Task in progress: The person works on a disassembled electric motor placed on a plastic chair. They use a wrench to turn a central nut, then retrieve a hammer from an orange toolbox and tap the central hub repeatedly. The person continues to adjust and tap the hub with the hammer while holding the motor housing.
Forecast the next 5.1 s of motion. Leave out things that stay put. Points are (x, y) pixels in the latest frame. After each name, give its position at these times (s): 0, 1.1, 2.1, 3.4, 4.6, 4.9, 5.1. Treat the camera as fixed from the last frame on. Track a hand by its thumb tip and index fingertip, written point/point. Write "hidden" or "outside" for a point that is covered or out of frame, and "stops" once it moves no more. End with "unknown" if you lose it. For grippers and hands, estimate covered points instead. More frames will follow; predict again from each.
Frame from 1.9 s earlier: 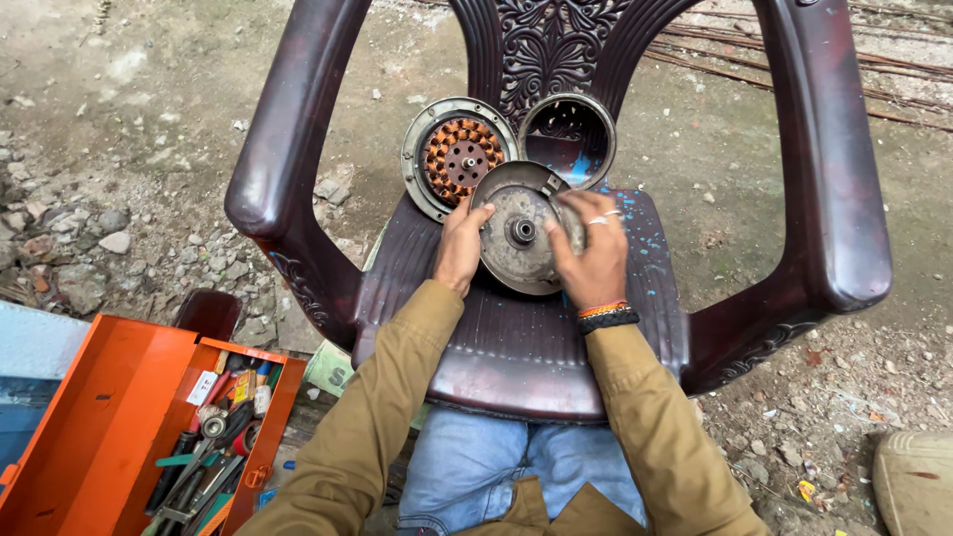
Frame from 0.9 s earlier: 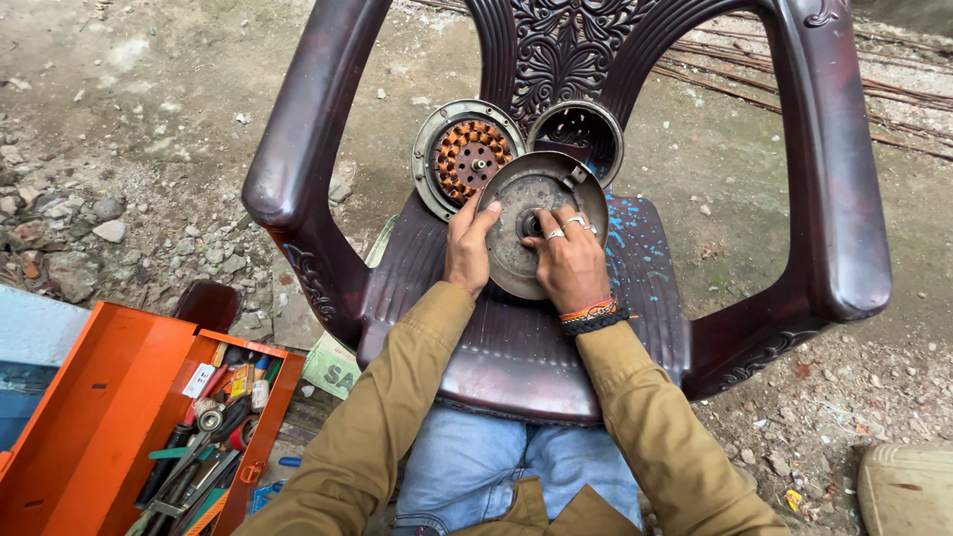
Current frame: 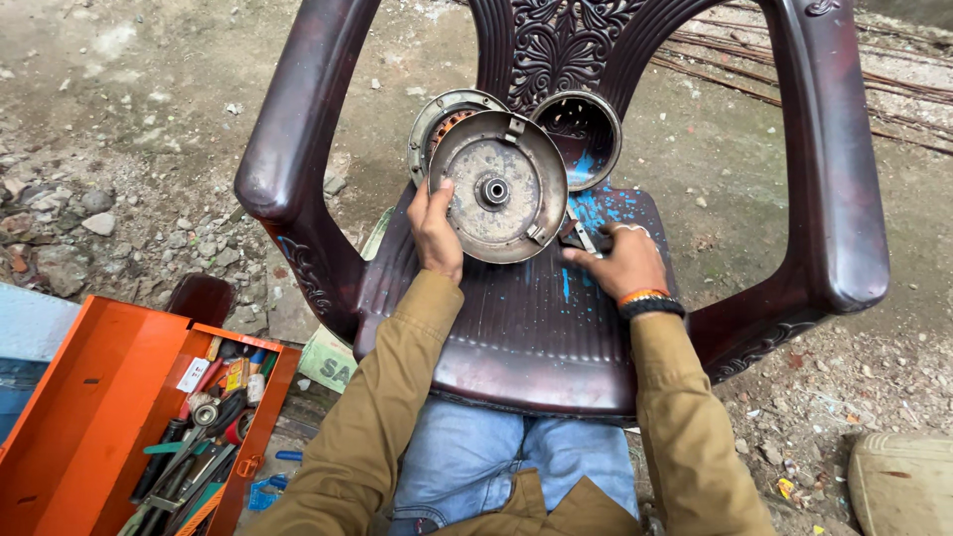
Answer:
round metal motor cover: (497, 188) (511, 199) (537, 228) (507, 203) (517, 212) (524, 216) (524, 218)
small ball bearing: (496, 191) (508, 201) (535, 228) (535, 228) (531, 217) (521, 218) (521, 219)
short metal wrench: (582, 237) (589, 237) (547, 234) (607, 205) hidden hidden hidden
left hand: (443, 183)/(454, 165) (462, 188)/(473, 167) (502, 196)/(506, 187) (450, 182)/(462, 184) (467, 186)/(477, 188) stops
right hand: (573, 254)/(606, 232) (581, 219)/(587, 226) (547, 236)/(559, 225) (606, 213)/(617, 203) (527, 232)/(546, 181) (515, 232)/(531, 179) (516, 231)/(529, 183)

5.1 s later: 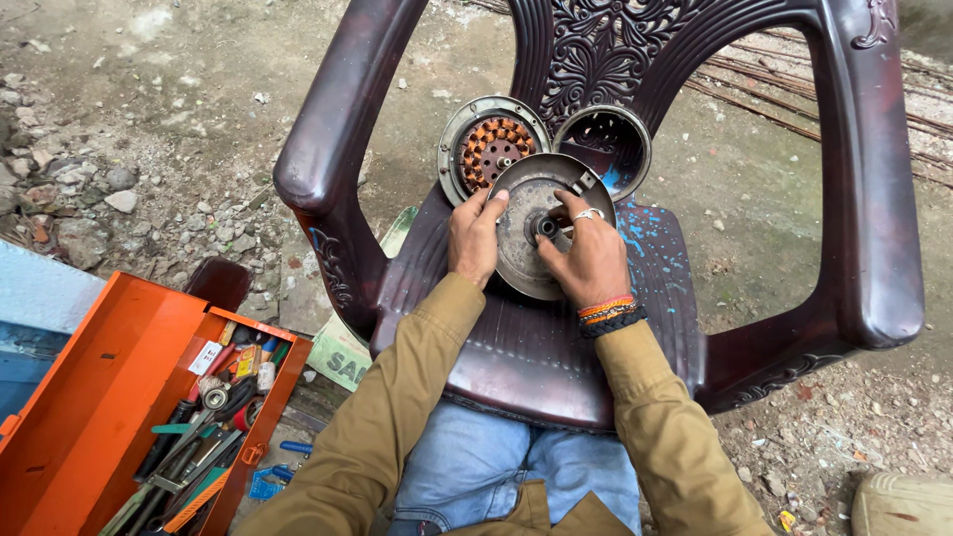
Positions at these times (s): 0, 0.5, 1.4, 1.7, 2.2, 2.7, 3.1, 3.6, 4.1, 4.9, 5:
round metal motor cover: (548, 225) (547, 227) (548, 227) (547, 229) (556, 222) (558, 232) (559, 234) stops
small ball bearing: (546, 226) (545, 229) (545, 228) (543, 229) (551, 225) (555, 233) (556, 237) (558, 235) stops
left hand: (501, 193)/(509, 193) (504, 194)/(509, 195) (499, 194)/(509, 192) (498, 196)/(508, 193) (498, 192)/(508, 193) (545, 233)/(533, 201) (546, 237)/(534, 207) (548, 234)/(534, 201) (548, 231)/(535, 199) (538, 215)/(527, 203) (534, 214)/(522, 205)
right hand: (540, 238)/(559, 190) (539, 241)/(557, 198) (539, 241)/(554, 206) (536, 241)/(555, 203) (574, 220)/(613, 197) (566, 236)/(602, 211) (566, 235)/(600, 210) (568, 234)/(606, 210) (568, 234)/(604, 211) (632, 226)/(620, 221) (634, 228)/(622, 221)

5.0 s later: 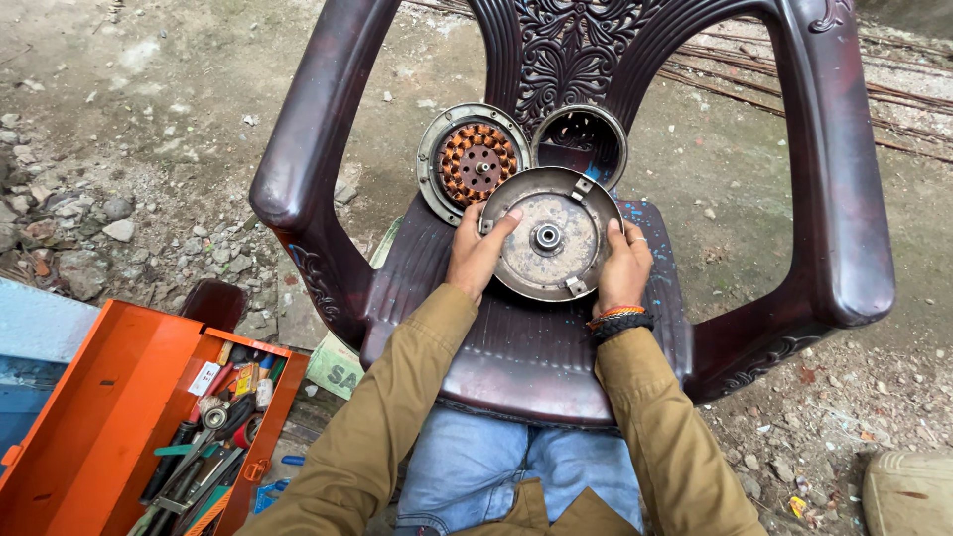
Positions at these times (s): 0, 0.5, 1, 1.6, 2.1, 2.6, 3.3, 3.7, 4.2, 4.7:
round metal motor cover: (549, 234) (556, 240) (551, 241) (555, 237) (551, 235) (601, 248) hidden hidden hidden hidden
small ball bearing: (548, 235) (553, 243) (547, 244) (552, 240) (550, 242) (602, 251) hidden hidden hidden hidden
black-handled scissors: hidden hidden hidden hidden hidden hidden (196, 365) (196, 365) (196, 365) (189, 414)
left hand: (516, 215)/(504, 206) (520, 230)/(494, 209) (518, 235)/(489, 212) (490, 243)/(471, 224) (423, 313)/(414, 296) (400, 352)/(395, 332) (213, 386)/(208, 374) (214, 427)/(208, 411) (217, 451)/(206, 437) (216, 454)/(201, 419)
right hand: (617, 222)/(606, 216) (609, 229)/(616, 219) (597, 236)/(620, 217) (596, 237)/(625, 215) (584, 238)/(612, 215) (610, 262)/(615, 245) (514, 283)/(511, 275) (507, 285)/(508, 280) (500, 291)/(499, 287) (502, 295)/(504, 292)

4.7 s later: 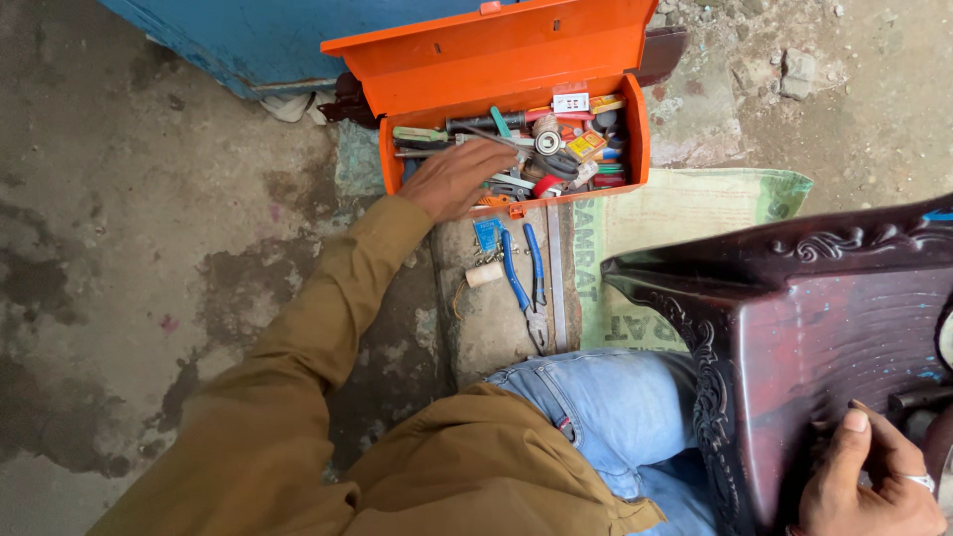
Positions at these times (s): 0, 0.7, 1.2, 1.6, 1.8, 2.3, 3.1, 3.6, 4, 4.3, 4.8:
black-handled scissors: (521, 150) (516, 115) (526, 105) (529, 119) (529, 119) (529, 119) (529, 119) (529, 119) (534, 128) (535, 166) hidden
small metal hacksaw: (509, 179) (508, 135) (504, 120) (511, 147) (502, 148) stops
red tape roll: (546, 186) (560, 135) (551, 149) stops
left hand: (487, 192)/(514, 160) (490, 151)/(490, 122) (471, 155)/(478, 119) (473, 171)/(475, 138) (492, 199)/(485, 188) (521, 314)/(555, 303) (534, 307)/(549, 293) (489, 185)/(495, 163) (522, 147)/(513, 121) (536, 182)/(527, 151) (578, 156)/(564, 153)
right hand: (854, 433)/(850, 427) (846, 440)/(841, 429) (849, 441)/(845, 437) (852, 428)/(845, 427) (850, 433)/(844, 429) (848, 434)/(844, 431) (841, 449)/(839, 438) (855, 447)/(850, 439) (844, 447)/(840, 443) (840, 443)/(835, 440) (847, 452)/(843, 445)

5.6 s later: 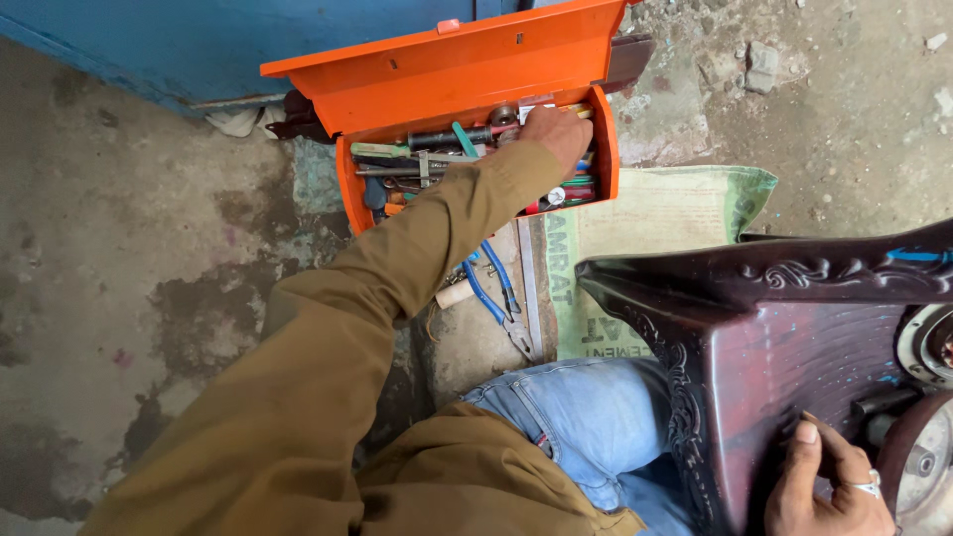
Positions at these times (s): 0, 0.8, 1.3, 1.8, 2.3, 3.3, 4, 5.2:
left hand: (565, 159)/(570, 148) (577, 157)/(580, 152) (590, 163)/(588, 141) (582, 179)/(579, 150) (581, 173)/(571, 153) (570, 181)/(565, 159) (574, 163)/(580, 150) (587, 177)/(578, 155)
right hand: (810, 444)/(807, 440) (818, 443)/(811, 439) (815, 444)/(808, 438) (815, 443)/(811, 436) (818, 443)/(815, 438) (822, 441)/(821, 433) (823, 446)/(820, 440) (826, 441)/(825, 433)

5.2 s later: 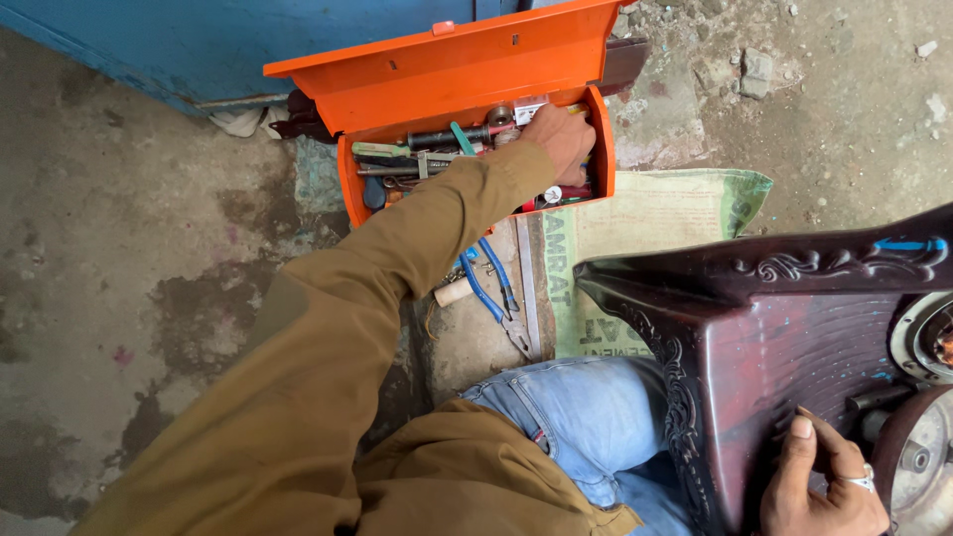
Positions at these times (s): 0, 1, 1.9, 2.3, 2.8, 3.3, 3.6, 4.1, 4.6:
wooden-handled hammer with blue end: hidden (549, 126) (493, 121) (448, 112) (377, 117) (349, 104) (359, 116) (385, 147) (378, 149)
left hand: (575, 176)/(566, 153) (579, 129)/(558, 103) (542, 96)/(546, 64) (488, 62)/(502, 27) (350, 51)/(369, 17) (279, 33)/(320, 10) (264, 40)/(329, 44) (335, 111)/(372, 145) (261, 173)/(328, 200)

